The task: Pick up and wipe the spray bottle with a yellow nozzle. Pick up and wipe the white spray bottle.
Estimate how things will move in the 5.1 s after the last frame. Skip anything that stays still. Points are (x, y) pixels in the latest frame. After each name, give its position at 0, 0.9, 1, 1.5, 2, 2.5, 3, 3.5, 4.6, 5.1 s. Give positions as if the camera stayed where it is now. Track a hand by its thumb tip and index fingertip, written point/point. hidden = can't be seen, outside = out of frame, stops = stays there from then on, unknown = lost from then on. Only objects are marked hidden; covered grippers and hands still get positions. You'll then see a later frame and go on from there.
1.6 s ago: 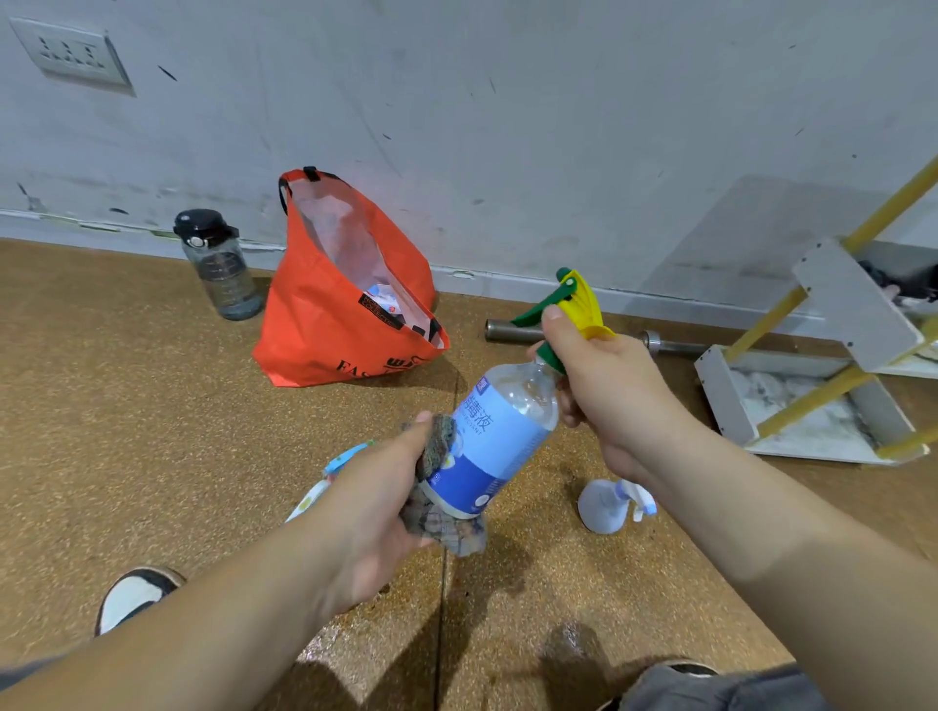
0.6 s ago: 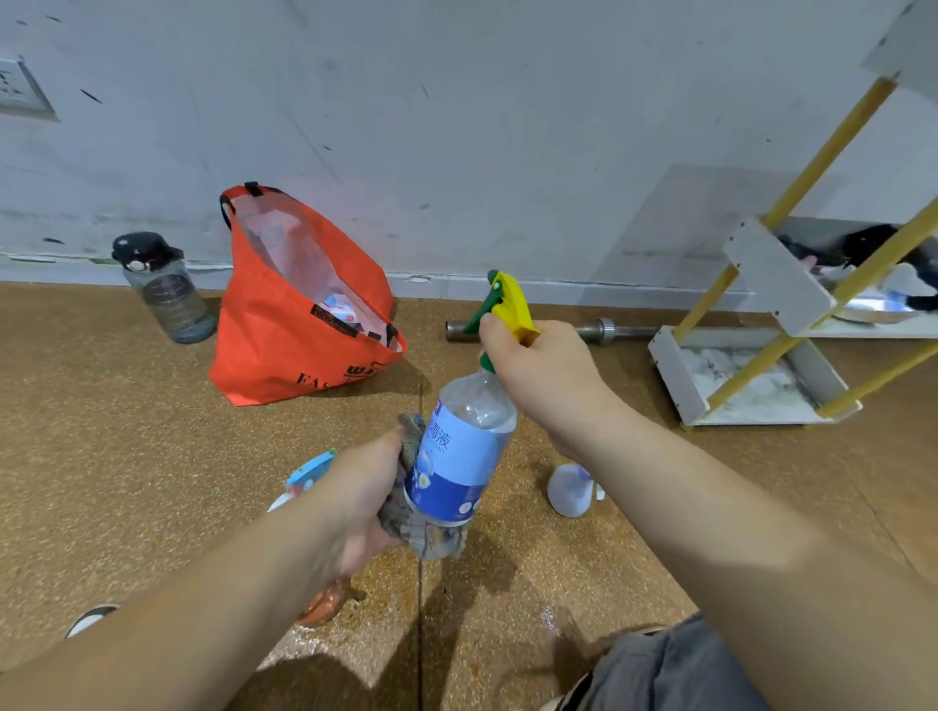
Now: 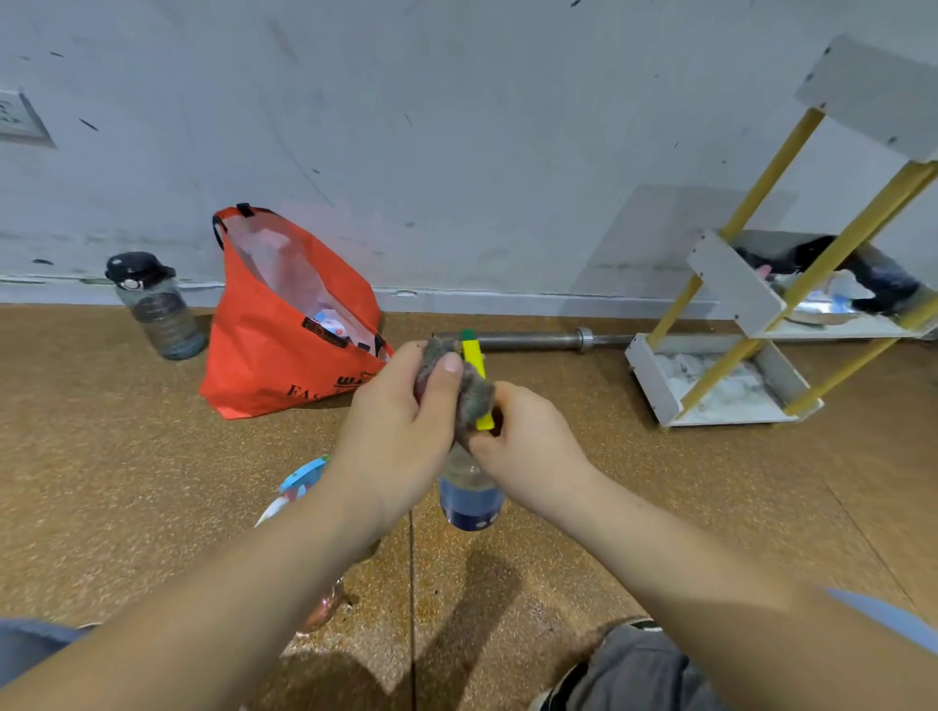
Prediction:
clear spray bottle with yellow nozzle: (471, 472) (434, 433) (441, 452) (511, 446) (589, 515) (574, 520) (575, 529) stops
white spray bottle with teal label: hidden (332, 524) (332, 524) (332, 524) (332, 524) (332, 524) (332, 524) (332, 524) (330, 534) (389, 511)
gray striped cloth: (460, 384) (385, 360) (430, 376) (467, 402) (521, 490) (521, 504) (477, 513) (251, 560) (207, 570) (274, 490)
left hand: (453, 354)/(452, 378) (356, 314)/(384, 323) (410, 343)/(433, 354) (453, 347)/(460, 374) (517, 450)/(520, 469) (516, 466)/(519, 479) (478, 475)/(482, 487) (248, 514)/(258, 529) (180, 533)/(202, 547) (258, 428)/(275, 453)
right hand: (455, 419)/(475, 426) (419, 383)/(444, 394) (430, 384)/(442, 394) (511, 397)/(533, 413) (595, 483)/(612, 500) (580, 501)/(588, 511) (511, 537)/(517, 556) (360, 545)/(373, 555) (323, 503)/(343, 517) (377, 428)/(418, 453)

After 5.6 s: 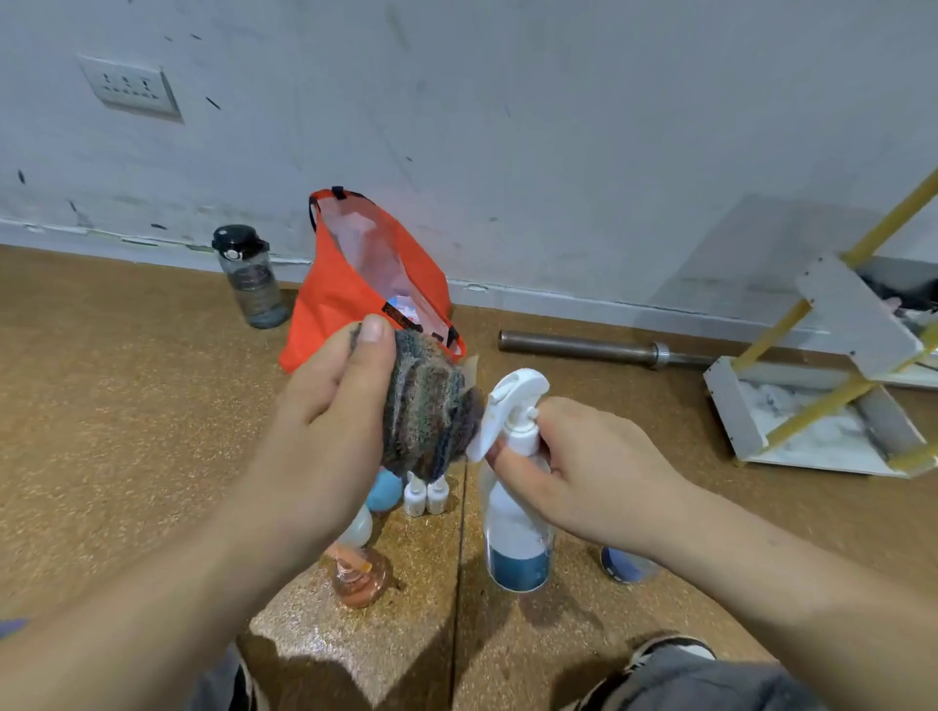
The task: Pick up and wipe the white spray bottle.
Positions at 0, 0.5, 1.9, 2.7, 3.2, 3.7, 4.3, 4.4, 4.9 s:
white spray bottle with teal label: (516, 516) (477, 510) (499, 434) (510, 486) (502, 455) (505, 464) (505, 481) (492, 466) (498, 435)
gray striped cloth: (425, 403) (468, 412) (422, 399) (473, 400) (438, 348) (500, 415) (491, 390) (490, 382) (422, 343)
left hand: (378, 323)/(429, 362) (453, 352)/(440, 401) (405, 343)/(434, 368) (453, 340)/(441, 391) (388, 290)/(412, 350) (478, 375)/(488, 409) (477, 360)/(482, 374) (470, 349)/(476, 369) (385, 296)/(410, 331)
right hand: (490, 439)/(545, 460) (451, 443)/(490, 441) (489, 380)/(514, 402) (468, 419)/(509, 419) (481, 406)/(523, 418) (502, 408)/(533, 411) (484, 421)/(517, 421) (488, 416)/(507, 419) (486, 379)/(484, 389)

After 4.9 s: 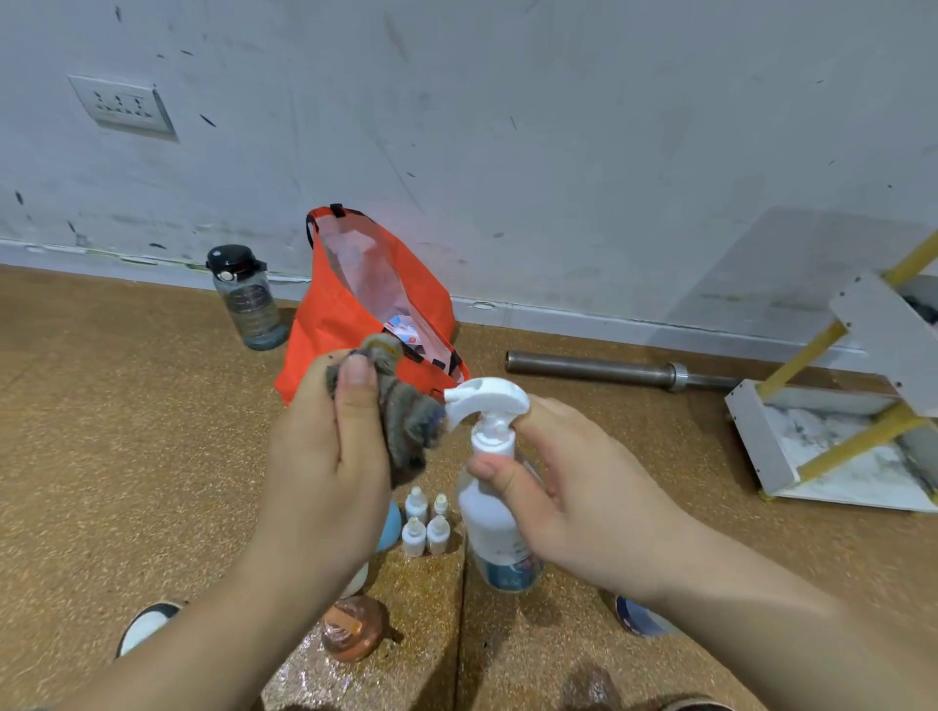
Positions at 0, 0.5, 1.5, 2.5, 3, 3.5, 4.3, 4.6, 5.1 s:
white spray bottle with teal label: (495, 513) (521, 563) (477, 560) (511, 536) (532, 445) (529, 453) (511, 488) (502, 483) (506, 462)
gray striped cloth: (402, 410) (490, 429) (467, 463) (501, 467) (507, 506) (465, 511) (432, 585) (440, 585) (441, 527)
left hand: (356, 356)/(387, 396) (481, 396)/(483, 391) (469, 414)/(487, 434) (514, 465)/(523, 453) (503, 505)/(474, 430) (462, 502)/(466, 459) (443, 478)/(465, 500) (439, 498)/(488, 539) (440, 466)/(464, 487)
right hand: (479, 453)/(479, 455) (488, 484)/(500, 481) (501, 416)/(495, 429) (503, 410)/(499, 399) (559, 362)/(554, 370) (575, 348)/(570, 359) (554, 368)/(548, 386) (554, 358)/(525, 372) (551, 369)/(539, 375)

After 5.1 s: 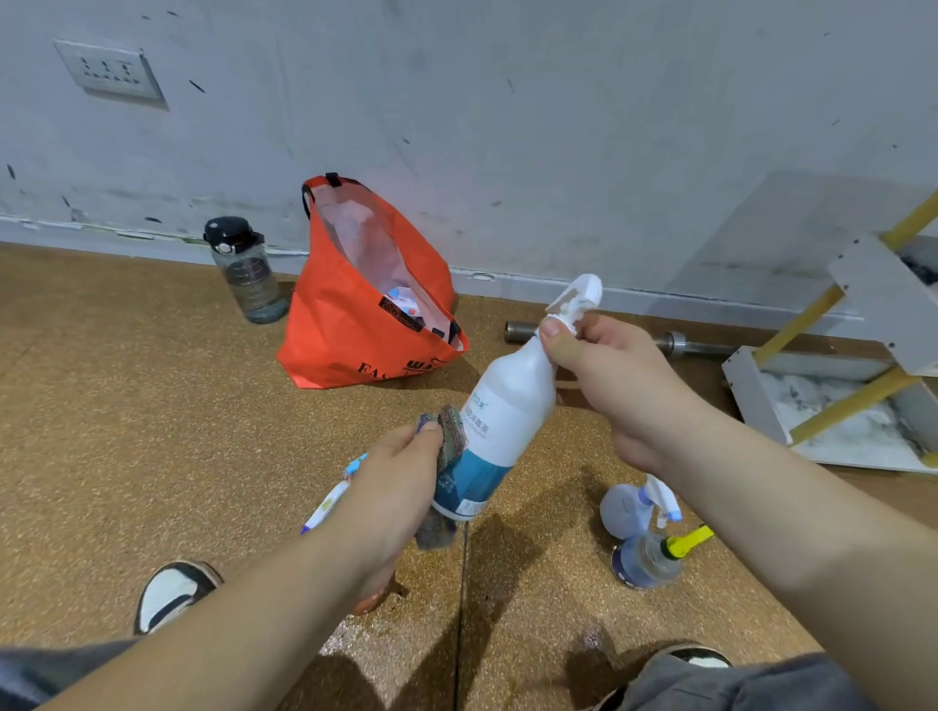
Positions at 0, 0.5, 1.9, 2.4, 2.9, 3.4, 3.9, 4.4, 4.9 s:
white spray bottle with teal label: (503, 415) (488, 485) (500, 415) (503, 424) (486, 404) (482, 481) (508, 462) (516, 425) (519, 401)
gray striped cloth: (441, 476) (503, 387) (496, 433) (456, 537) (433, 525) (491, 390) (497, 421) (469, 448) (465, 451)
left hand: (439, 419)/(462, 439) (491, 372)/(514, 375) (502, 428)/(503, 377) (433, 451)/(482, 483) (418, 434)/(457, 465) (489, 397)/(492, 355) (491, 427)/(501, 402) (462, 434)/(483, 447) (462, 450)/(469, 414)
right hand: (545, 323)/(534, 332) (496, 344)/(515, 371) (481, 354)/(497, 381) (535, 309)/(538, 342) (532, 305)/(505, 322) (493, 340)/(467, 361) (515, 337)/(499, 363) (542, 314)/(527, 339) (569, 288)/(556, 318)

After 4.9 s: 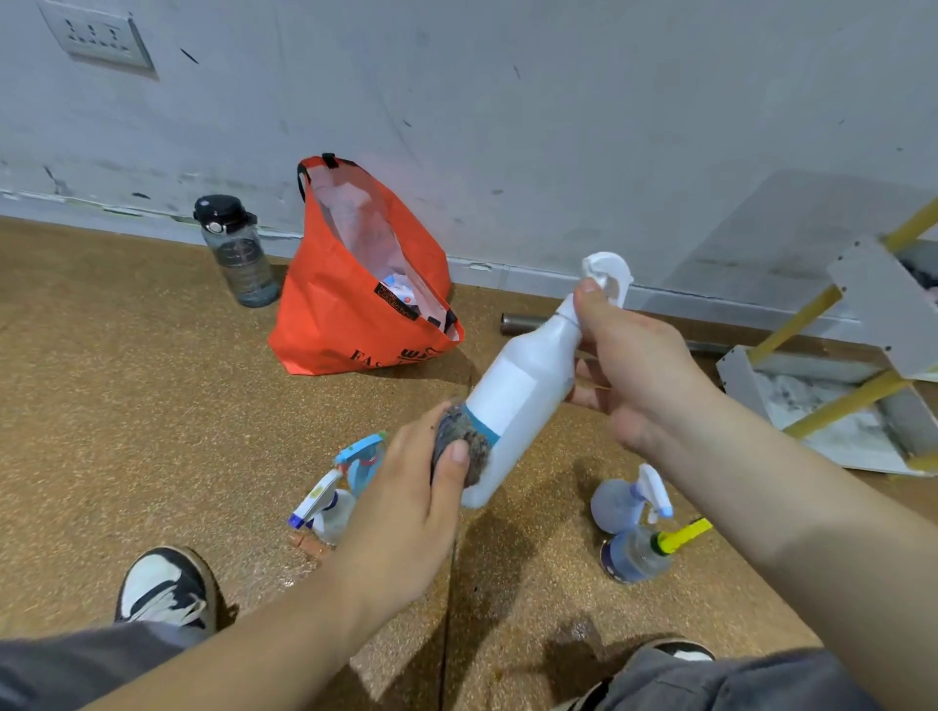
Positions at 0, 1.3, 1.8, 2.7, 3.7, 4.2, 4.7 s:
white spray bottle with teal label: (519, 393) (518, 411) (494, 476) (519, 414) (501, 404) (483, 495) (525, 407)
gray striped cloth: (462, 443) (454, 537) (499, 379) (448, 474) (440, 492) (502, 408) (470, 538)
left hand: (459, 442)/(467, 406) (457, 437)/(492, 474) (499, 370)/(522, 342) (449, 467)/(474, 484) (431, 436)/(450, 439) (494, 398)/(490, 339) (442, 444)/(483, 460)
right hand: (575, 279)/(560, 309) (549, 291)/(518, 298) (496, 351)/(486, 357) (561, 301)/(556, 312) (558, 301)/(552, 308) (499, 345)/(481, 359) (576, 289)/(564, 301)

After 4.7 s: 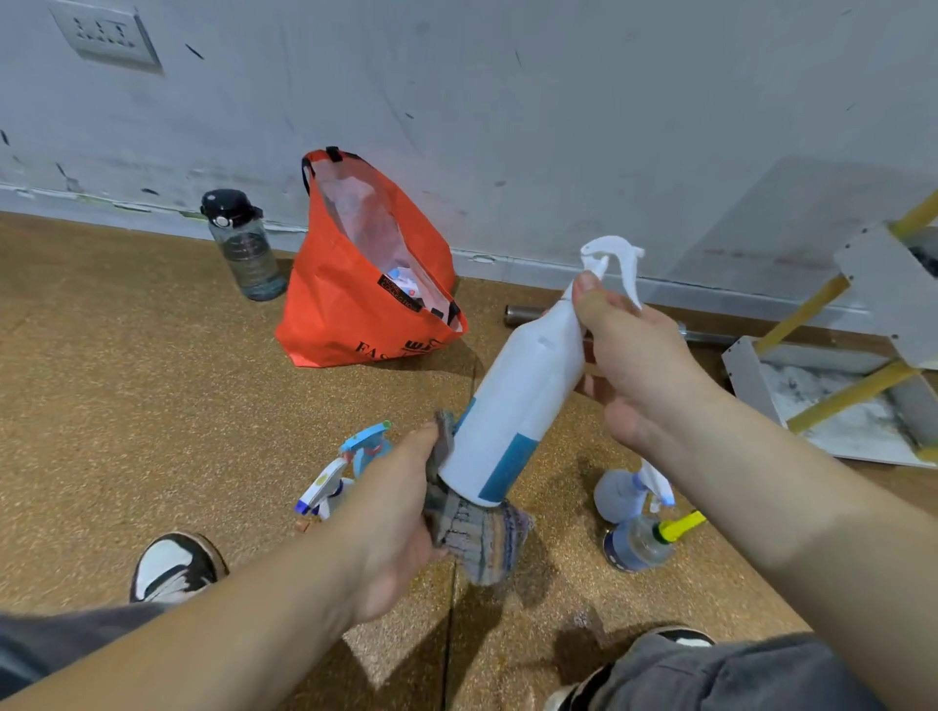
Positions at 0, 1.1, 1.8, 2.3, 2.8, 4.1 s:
white spray bottle with teal label: (523, 393) (502, 445) (504, 454) (514, 397) (503, 405) (498, 442)
gray striped cloth: (469, 520) (465, 395) (493, 377) (461, 495) (440, 526) (479, 382)
left hand: (441, 429)/(482, 445) (462, 380)/(489, 400) (504, 391)/(516, 367) (448, 425)/(467, 427) (446, 413)/(477, 452) (498, 383)/(514, 339)
right hand: (572, 275)/(561, 287) (497, 323)/(506, 362) (490, 327)/(515, 345) (558, 287)/(567, 311) (548, 295)/(521, 304) (490, 337)/(506, 363)

